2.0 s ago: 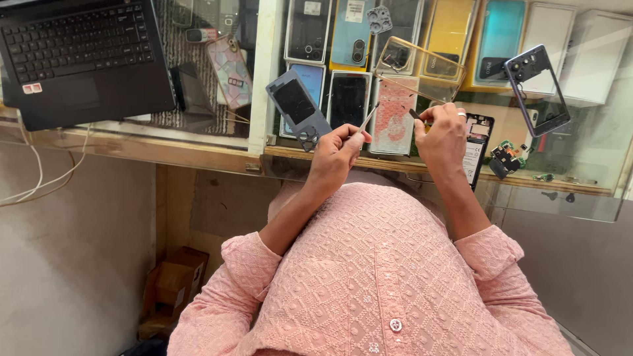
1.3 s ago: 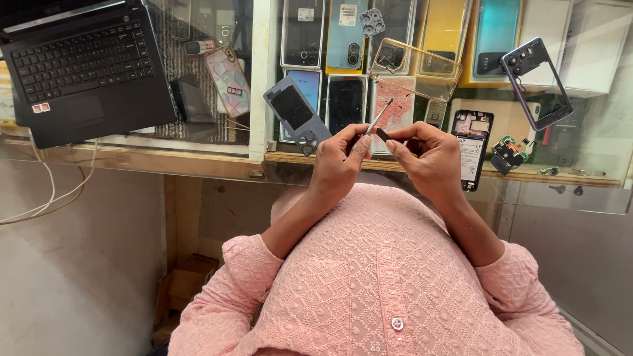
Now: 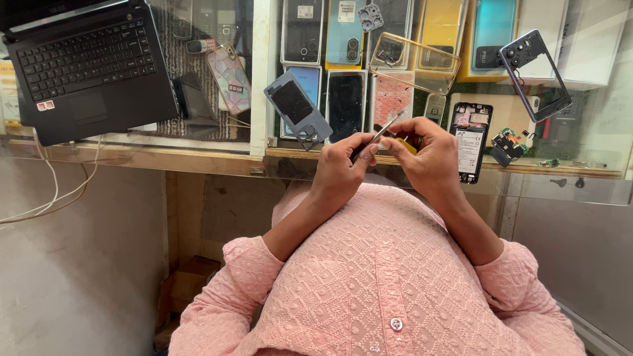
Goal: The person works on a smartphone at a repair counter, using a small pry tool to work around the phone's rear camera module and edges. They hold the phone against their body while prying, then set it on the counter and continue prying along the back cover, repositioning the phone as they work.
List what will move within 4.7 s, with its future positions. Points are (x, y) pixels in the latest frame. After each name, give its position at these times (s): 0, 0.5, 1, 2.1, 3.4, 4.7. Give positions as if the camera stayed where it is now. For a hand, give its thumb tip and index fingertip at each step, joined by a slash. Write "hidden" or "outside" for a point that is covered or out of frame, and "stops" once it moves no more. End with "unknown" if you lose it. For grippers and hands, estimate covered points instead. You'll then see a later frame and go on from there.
metal tweezers: (379, 134) (385, 138) (369, 145) (379, 140) (371, 136) (388, 135)
yellow-handled pry blade: (404, 144) (415, 129) hidden (435, 125) (447, 134) (442, 126)
left hand: (378, 146)/(381, 135) (386, 138)/(375, 157) (357, 147)/(353, 175) (380, 145)/(370, 158) (363, 138)/(367, 168) (386, 140)/(384, 131)
right hand: (386, 142)/(392, 136) (412, 125)/(409, 131) (600, 80)/(585, 85) (405, 119)/(410, 128) (414, 116)/(423, 124) (416, 118)/(424, 132)

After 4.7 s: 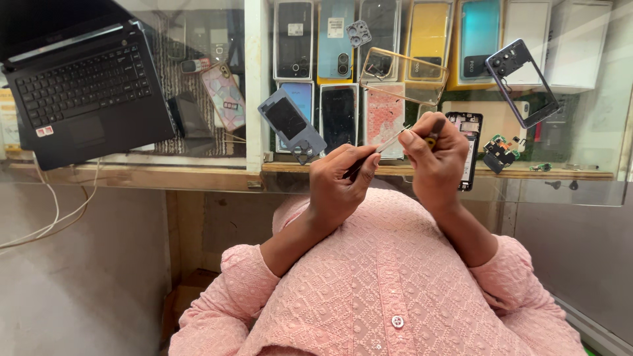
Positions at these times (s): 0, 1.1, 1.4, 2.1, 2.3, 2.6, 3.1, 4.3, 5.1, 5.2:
metal tweezers: (380, 149) (375, 140) (376, 140) (373, 149) (375, 149) (376, 152) (374, 161) (376, 153) (373, 144) (374, 140)
yellow-handled pry blade: (432, 138) (432, 130) (409, 144) (409, 132) (409, 129) (407, 136) (400, 148) (408, 137) (397, 132) (410, 118)
left hand: (378, 154)/(376, 145) (365, 146)/(377, 151) (366, 148)/(378, 151) (367, 153)/(377, 159) (368, 153)/(379, 158) (369, 155)/(380, 161) (364, 161)/(376, 172) (365, 155)/(375, 169) (368, 142)/(372, 161) (370, 142)/(373, 162)
right hand: (407, 132)/(415, 145) (420, 124)/(404, 129) (396, 136)/(399, 136) (399, 130)/(404, 137) (402, 126)/(410, 135) (394, 135)/(405, 139) (393, 137)/(406, 143) (398, 131)/(410, 137) (398, 119)/(406, 129) (401, 114)/(415, 125)

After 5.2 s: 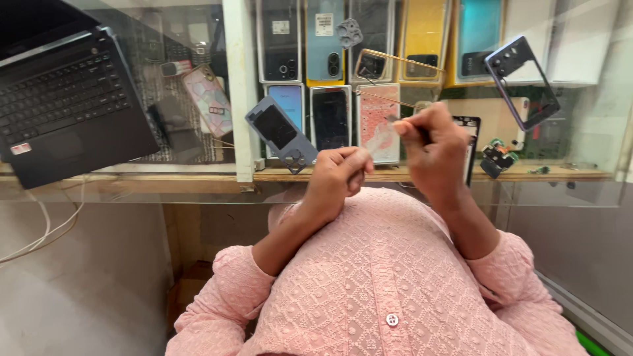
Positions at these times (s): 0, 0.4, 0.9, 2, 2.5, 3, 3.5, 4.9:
yellow-handled pry blade: (405, 128) (403, 135) (406, 142) (401, 154) (408, 153) (413, 153) (408, 149) hidden
left hand: (364, 152)/(368, 173) (367, 152)/(374, 170) (364, 155)/(374, 173) (360, 158)/(369, 178) (366, 161)/(373, 165) (366, 161)/(368, 154) (367, 164)/(365, 154) (364, 165)/(368, 165)
right hand: (396, 124)/(410, 135) (388, 133)/(407, 138) (388, 143)/(405, 136) (388, 143)/(392, 140) (401, 138)/(403, 142) (399, 140)/(403, 139) (393, 142)/(401, 141) (388, 146)/(382, 136)

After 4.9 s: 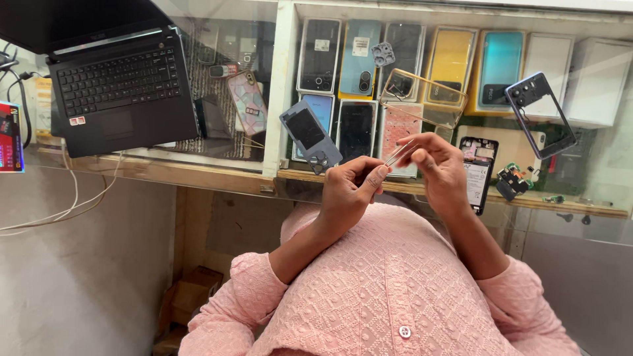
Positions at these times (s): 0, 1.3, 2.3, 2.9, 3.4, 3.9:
metal tweezers: (389, 161) (385, 168) (386, 170) (393, 179) (389, 167) hidden
left hand: (385, 169)/(388, 171) (379, 176)/(380, 173) (377, 177)/(378, 175) (387, 184)/(386, 177) (389, 174)/(392, 173) (327, 171)/(300, 147)
right hand: (409, 155)/(403, 147) (483, 125)/(474, 131) (462, 138)/(448, 147) (450, 138)/(448, 142) (411, 161)/(390, 158) (362, 154)/(362, 146)

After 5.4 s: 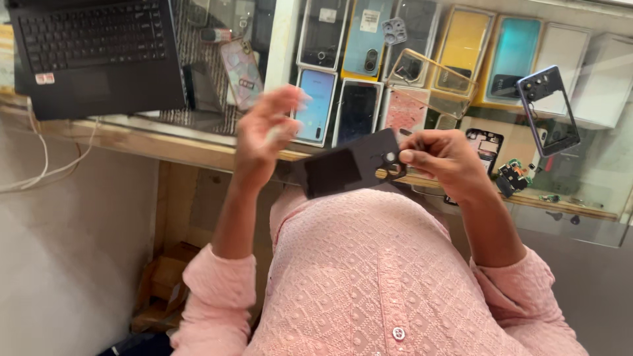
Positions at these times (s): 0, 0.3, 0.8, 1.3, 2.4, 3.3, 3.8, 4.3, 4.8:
metal tweezers: hidden hidden (395, 188) (382, 200) (384, 195) (382, 196) (383, 201) (381, 202) (383, 193)
blue-grey phone back cover: (351, 164) (328, 184) (321, 217) (317, 223) (317, 217) (320, 222) (321, 225) (320, 222) (320, 215)
left hand: (298, 120)/(300, 91) (360, 168)/(364, 166) (358, 193)/(365, 196) (358, 202)/(362, 204) (360, 197)/(363, 198) (362, 200)/(363, 202) (363, 204)/(364, 206) (365, 200)/(367, 203) (366, 183)/(361, 198)
right hand: (403, 157)/(399, 156) (367, 168)/(366, 169) (394, 194)/(394, 186) (386, 208)/(378, 197) (392, 205)/(381, 191) (394, 206)/(382, 196) (391, 209)/(383, 201) (388, 211)/(381, 202) (393, 207)/(379, 191)

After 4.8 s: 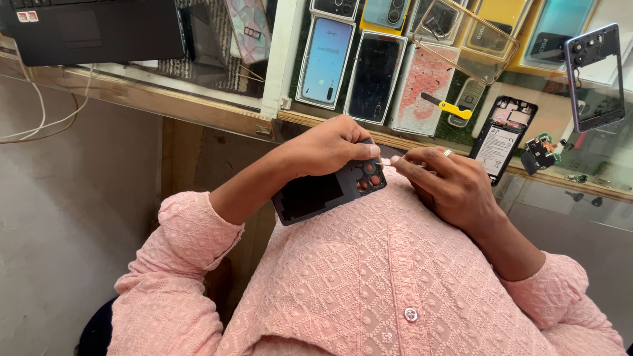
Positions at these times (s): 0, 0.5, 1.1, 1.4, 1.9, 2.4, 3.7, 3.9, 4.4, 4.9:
right hand: (407, 178)/(394, 161) (409, 177)/(388, 157) (404, 178)/(395, 163) (407, 178)/(391, 160) (411, 176)/(395, 157) (403, 181)/(390, 163) (410, 173)/(390, 158) (404, 171)/(389, 157) (399, 172)/(390, 159) (409, 161)/(390, 155)

